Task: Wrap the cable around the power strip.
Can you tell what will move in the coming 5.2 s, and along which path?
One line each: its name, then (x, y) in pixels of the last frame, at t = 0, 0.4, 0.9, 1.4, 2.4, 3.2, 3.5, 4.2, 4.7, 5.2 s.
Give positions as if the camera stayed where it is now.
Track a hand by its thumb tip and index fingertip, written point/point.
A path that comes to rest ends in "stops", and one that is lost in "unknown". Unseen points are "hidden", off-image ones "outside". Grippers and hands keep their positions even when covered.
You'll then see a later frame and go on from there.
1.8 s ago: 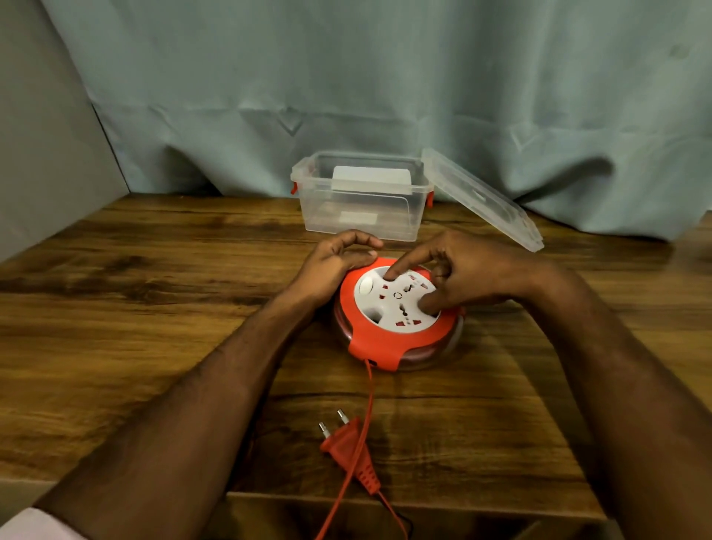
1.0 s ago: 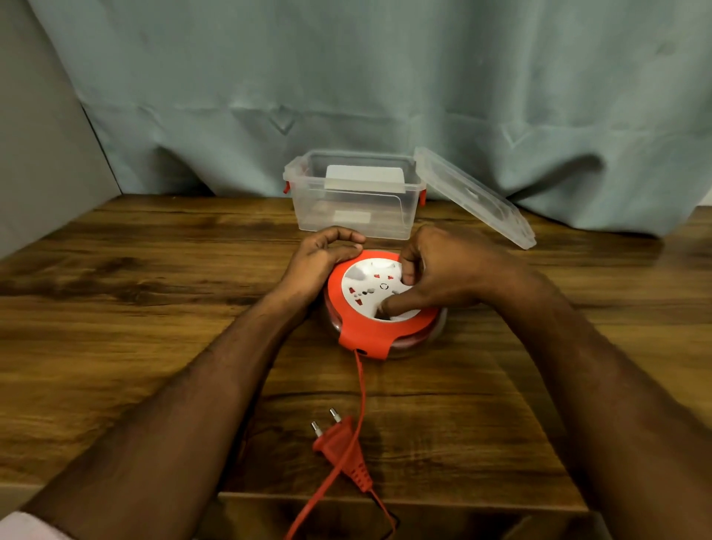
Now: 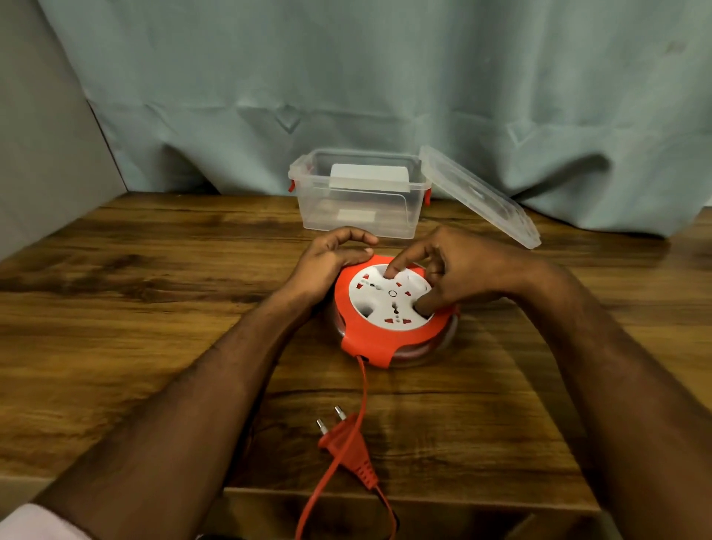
red and white round power strip with cable: (394, 305) (388, 298) (390, 296) (392, 307) (385, 296) (390, 302) (388, 307) (381, 294) (388, 302) (386, 345)
left hand: (367, 254)/(374, 244) (361, 250)/(366, 241) (360, 250)/(367, 241) (370, 254)/(375, 242) (357, 251)/(361, 238) (362, 254)/(369, 243) (368, 254)/(373, 243) (351, 251)/(352, 238) (358, 257)/(368, 256) (358, 281)/(360, 295)
right hand: (419, 306)/(388, 274) (386, 310)/(415, 281) (393, 285)/(398, 279) (410, 309)/(382, 273) (386, 309)/(395, 276) (412, 294)/(379, 271) (406, 312)/(381, 274) (368, 304)/(414, 274) (383, 262)/(395, 255) (372, 297)/(395, 292)

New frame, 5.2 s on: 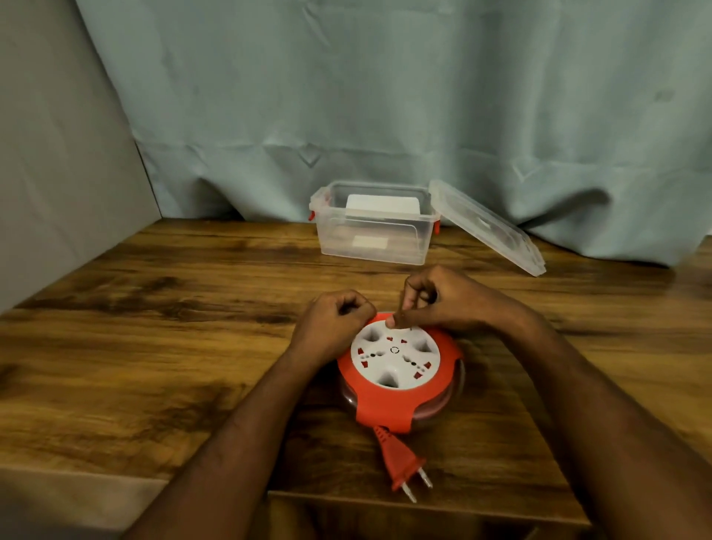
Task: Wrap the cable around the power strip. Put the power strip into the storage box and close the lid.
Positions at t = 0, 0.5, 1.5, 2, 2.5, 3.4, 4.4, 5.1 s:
red and white round power strip with cable: (398, 365) (394, 368) (394, 368) (394, 368) (381, 376) (352, 131) (348, 262) (348, 262)
clear plastic storage box with red latches: (374, 225) (374, 225) (387, 256) (389, 272) (393, 273) (394, 274) (390, 271) (388, 271)
clear plastic lid: (487, 227) (487, 227) (487, 227) (487, 227) (487, 227) (487, 227) (487, 227) (414, 165)
left hand: (373, 306)/(374, 318) (314, 217)/(293, 218) (329, 304)/(315, 244) (315, 310)/(295, 258) (320, 310)/(299, 260) (338, 292)/(305, 257) (349, 287)/(313, 260) (347, 290)/(312, 264)
right hand: (386, 321)/(407, 316) (409, 253)/(441, 225) (425, 290)/(454, 254) (433, 319)/(455, 314) (402, 355)/(432, 364) (366, 113)/(352, 67) (446, 223)/(466, 191) (411, 164)/(421, 170)

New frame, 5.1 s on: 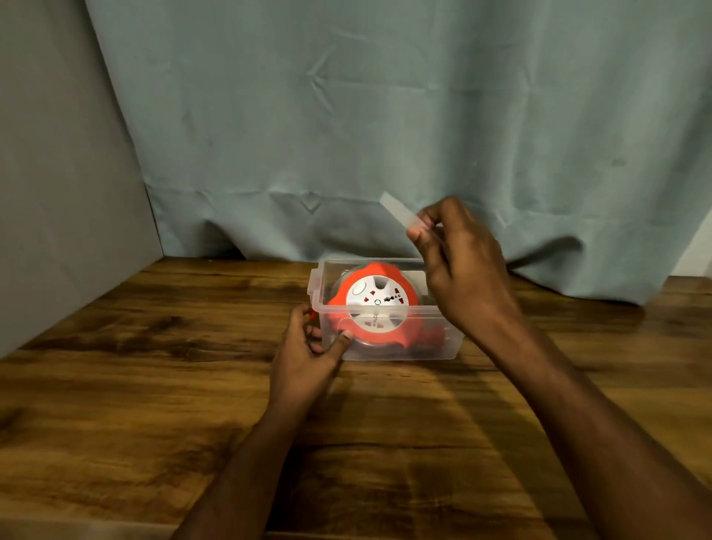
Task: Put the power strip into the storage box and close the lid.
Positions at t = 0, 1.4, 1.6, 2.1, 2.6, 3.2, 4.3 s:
clear plastic storage box with red latches: (390, 313) (394, 316) (402, 328) stops
clear plastic lid: (421, 227) (396, 281) (404, 296) (399, 299) (408, 297) stops
left hand: (353, 331)/(321, 306) (307, 303)/(316, 291) (310, 303)/(334, 314) (333, 279)/(339, 285) (345, 275)/(335, 252) (352, 276)/(349, 259) (351, 272)/(324, 270)
right hand: (416, 224)/(424, 228) (463, 295)/(476, 283) (474, 311)/(489, 301) (443, 297)/(449, 280) (480, 289)/(465, 271) (461, 279)/(461, 285) (492, 276)/(481, 272)

